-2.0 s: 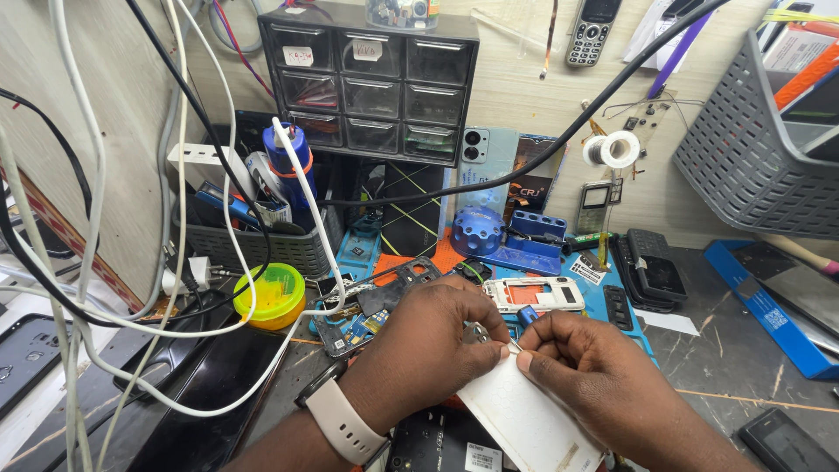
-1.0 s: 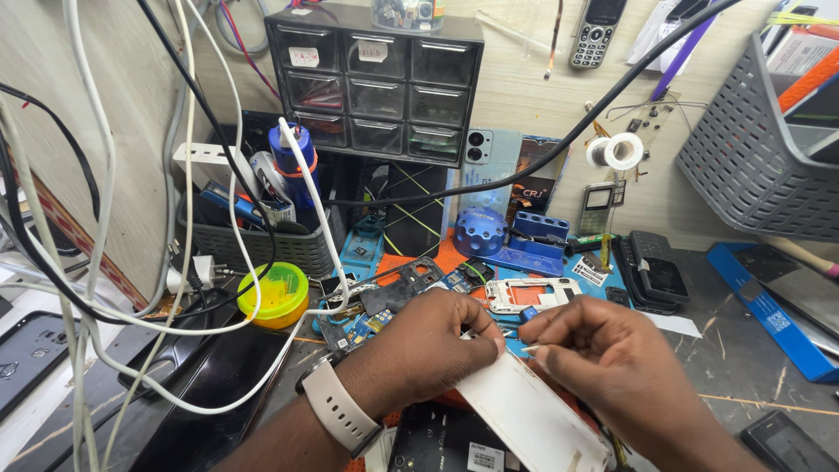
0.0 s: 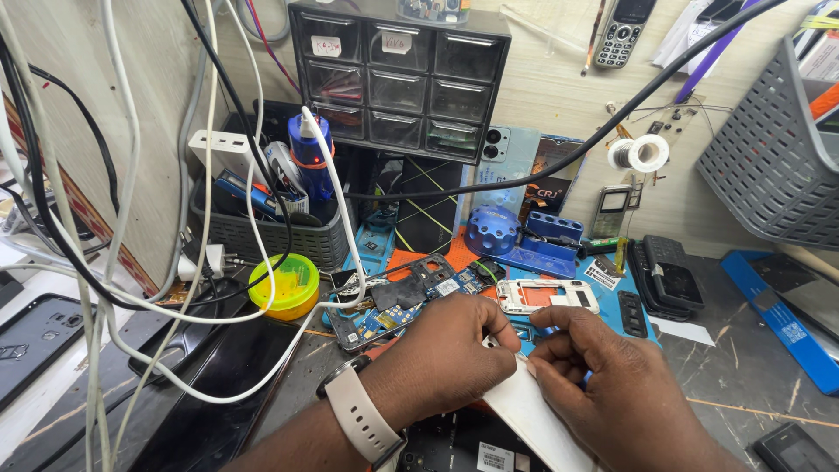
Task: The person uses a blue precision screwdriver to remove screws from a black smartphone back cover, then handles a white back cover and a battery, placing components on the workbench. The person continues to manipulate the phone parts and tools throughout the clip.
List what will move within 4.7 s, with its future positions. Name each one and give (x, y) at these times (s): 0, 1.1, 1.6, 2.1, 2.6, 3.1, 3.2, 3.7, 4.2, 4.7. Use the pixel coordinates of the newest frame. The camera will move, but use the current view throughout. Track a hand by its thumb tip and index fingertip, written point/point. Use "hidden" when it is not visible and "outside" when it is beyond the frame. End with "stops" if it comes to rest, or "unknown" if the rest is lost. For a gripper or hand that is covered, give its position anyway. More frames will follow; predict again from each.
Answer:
white phone back cover: (540, 420) (534, 415) (531, 413) (531, 414) (540, 404) (539, 402) (544, 390) (567, 364) (560, 359) (559, 356)
black smartphone: (469, 446) (469, 446) (469, 446) (469, 446) (469, 446) (469, 446) (469, 446) (509, 454) (489, 458) (497, 458)
left hand: (505, 363)/(504, 361) (510, 364)/(503, 332) (504, 360)/(498, 328) (508, 364)/(507, 333) (497, 350)/(493, 319) (503, 313)/(480, 295) (481, 292)/(466, 297) outside/(468, 407) (494, 429)/(469, 363) outside/(471, 394)
right hand: (539, 376)/(540, 324) (537, 372)/(538, 340) (534, 376)/(539, 329) (540, 374)/(546, 333) (544, 366)/(543, 336) (543, 369)/(538, 342) (557, 360)/(554, 332) (581, 332)/(577, 316) (575, 331)/(570, 311) (575, 334)/(571, 305)

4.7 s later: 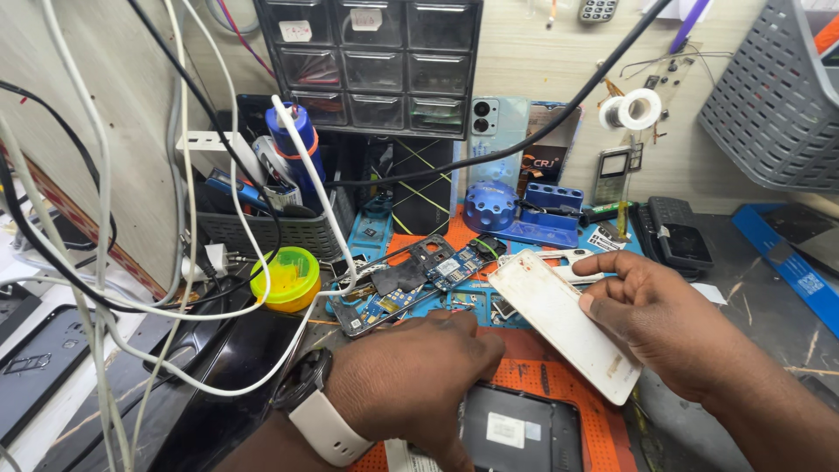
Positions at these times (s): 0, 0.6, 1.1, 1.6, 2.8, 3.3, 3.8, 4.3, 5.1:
white phone back cover: (565, 325) (567, 324) (567, 303) (569, 302) (566, 309) (566, 310) (566, 309) (569, 307) (561, 320)
black smartphone: (505, 430) (507, 404) (508, 390) (508, 390) (510, 400) (515, 396) stops
orange and white phone battery: (409, 458) (456, 453) outside (417, 425) (542, 418) (527, 393) (523, 393) (522, 392) (516, 392)
left hand: outside/(475, 370) (444, 450)/(445, 359) (434, 436)/(435, 381) (406, 370)/(424, 377) outside/(495, 378) (564, 423)/(485, 370) (555, 419)/(480, 357) outside/(513, 366) (460, 440)/(479, 333)
right hand: (579, 302)/(575, 273) (582, 303)/(578, 274) (587, 278)/(583, 258) (591, 281)/(587, 258) (594, 285)/(592, 263) (592, 283)/(589, 262) (594, 284)/(592, 261) (599, 285)/(594, 262) (585, 299)/(581, 270)

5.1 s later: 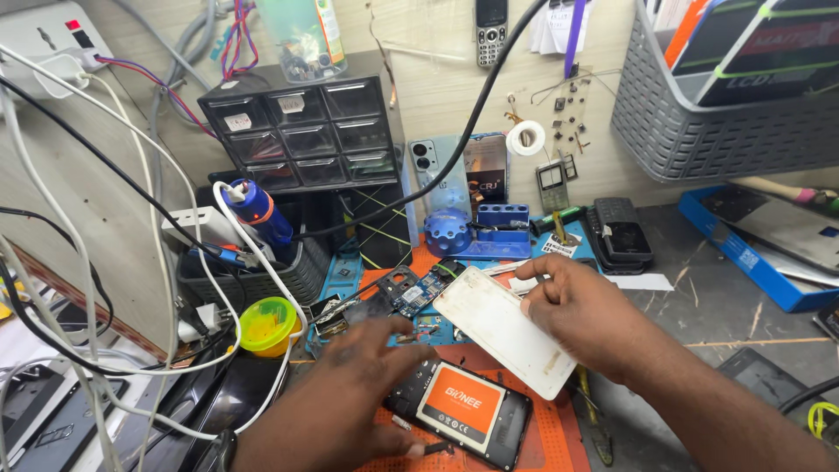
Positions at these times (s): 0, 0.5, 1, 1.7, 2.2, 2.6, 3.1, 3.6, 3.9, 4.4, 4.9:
white phone back cover: (505, 330) (510, 322) (516, 313) (497, 344) (505, 358) (465, 384) hidden hidden hidden hidden hidden
black smartphone: (459, 404) (456, 403) (467, 369) (459, 341) (474, 335) (486, 334) (486, 337) (480, 360) (483, 348) (485, 265) (442, 306)
left hand: (414, 452)/(426, 353) (424, 440)/(428, 374) (403, 377)/(409, 355) (423, 269)/(419, 266) (447, 262)/(442, 262) (459, 254)/(445, 261) (466, 257)/(453, 258) (464, 280)/(461, 304) (459, 280)/(467, 290) (462, 290)/(455, 303) (417, 247)/(442, 263)
right hand: (520, 308)/(520, 281) (524, 295)/(525, 275) (530, 289)/(530, 267) (493, 332)/(478, 303) (497, 322)/(476, 303) (500, 304)/(483, 290) (493, 301)/(474, 292) (497, 284)/(489, 298) (502, 286)/(490, 300) (504, 295)/(498, 286) (473, 337)/(468, 319)

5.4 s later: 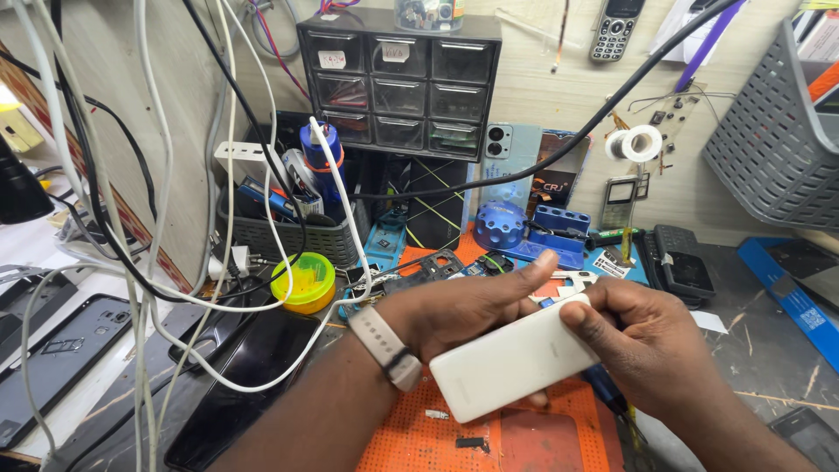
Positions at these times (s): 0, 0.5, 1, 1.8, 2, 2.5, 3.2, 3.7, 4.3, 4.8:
white phone back cover: (514, 358) (494, 368) (479, 383) (502, 360) (501, 361) (500, 363) (501, 364) (501, 367) (507, 365) (511, 352)
black smartphone: (514, 358) (494, 368) (479, 383) (501, 360) (500, 361) (499, 363) (500, 364) (500, 367) (505, 366) (511, 353)
blue precision screwdriver: (600, 383) (590, 359) (581, 322) (616, 308) (604, 321) (603, 319) (608, 311) (614, 304) (623, 380) (623, 380)
left hand: (537, 268)/(555, 358) (522, 321)/(507, 351) (494, 344)/(500, 349) (499, 303)/(501, 315) (501, 303)/(506, 315) (498, 303)/(498, 319) (492, 310)/(486, 325) (491, 312)/(491, 323) (499, 309)/(502, 324) (504, 306)/(507, 315)
right hand: (571, 314)/(581, 332) (565, 302)/(567, 320) (578, 334)/(588, 326) (587, 320)/(575, 302) (575, 339)/(547, 316) (568, 337)/(549, 307) (571, 323)/(553, 296) (582, 309)/(567, 292) (610, 380)/(671, 396) outside

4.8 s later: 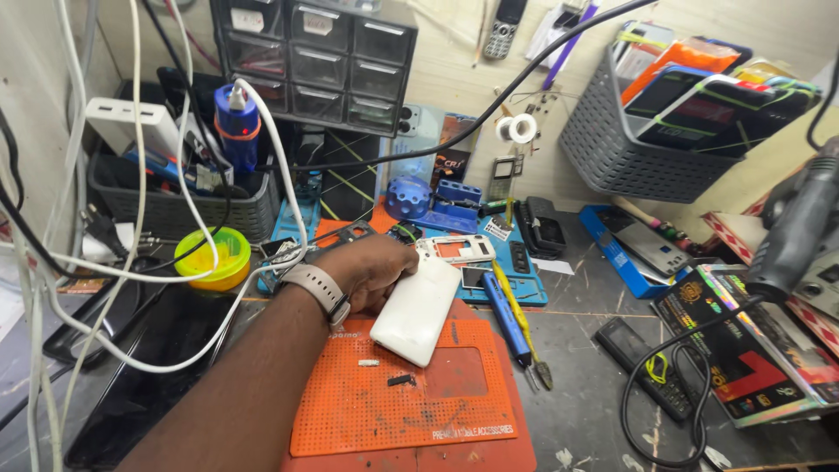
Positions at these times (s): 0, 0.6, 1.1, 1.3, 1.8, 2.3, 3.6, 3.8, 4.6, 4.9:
white phone back cover: (417, 308) (412, 309) (436, 297) (492, 323) hidden hidden hidden hidden hidden hidden
black smartphone: (417, 308) (420, 308) (462, 293) (531, 319) (609, 223) (599, 216) (608, 232) stops
left hand: (409, 268)/(411, 276) (410, 267)/(407, 277) (444, 256)/(452, 265) (491, 277)/(508, 282) (494, 260)/(478, 278) (493, 272)/(475, 291) (488, 291)/(476, 298) stops
right hand: (613, 396)/(631, 397) (610, 446)/(614, 424) (545, 451)/(521, 416) (487, 388)/(487, 353) (609, 258)/(608, 261) (586, 250)/(592, 253) (609, 252)/(605, 255) (626, 247)/(630, 251) (568, 255)/(591, 257) (602, 257)/(615, 256)

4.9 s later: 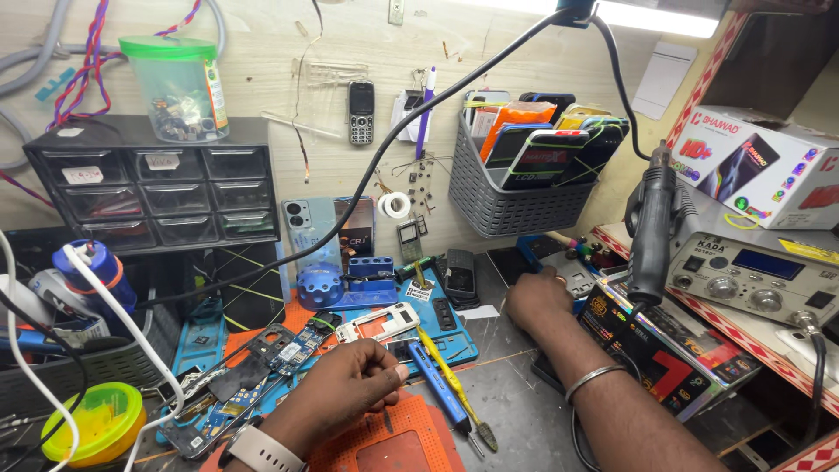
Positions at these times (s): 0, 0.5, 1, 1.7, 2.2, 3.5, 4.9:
blue precision screwdriver: (439, 385) (439, 385) (439, 385) (439, 385) (427, 383) outside outside
grey metal phone frame: (569, 273) hidden hidden (460, 367) outside outside outside
left hand: (406, 369)/(397, 378) (404, 369)/(396, 377) (404, 370)/(392, 377) (388, 343)/(379, 335) (351, 408)/(330, 416) (367, 420)/(338, 420) (368, 419)/(336, 420)
right hand: (516, 293)/(528, 288) (543, 276)/(552, 270) (547, 262)/(568, 254) (511, 386)/(506, 364) (423, 425)/(438, 383) outside outside

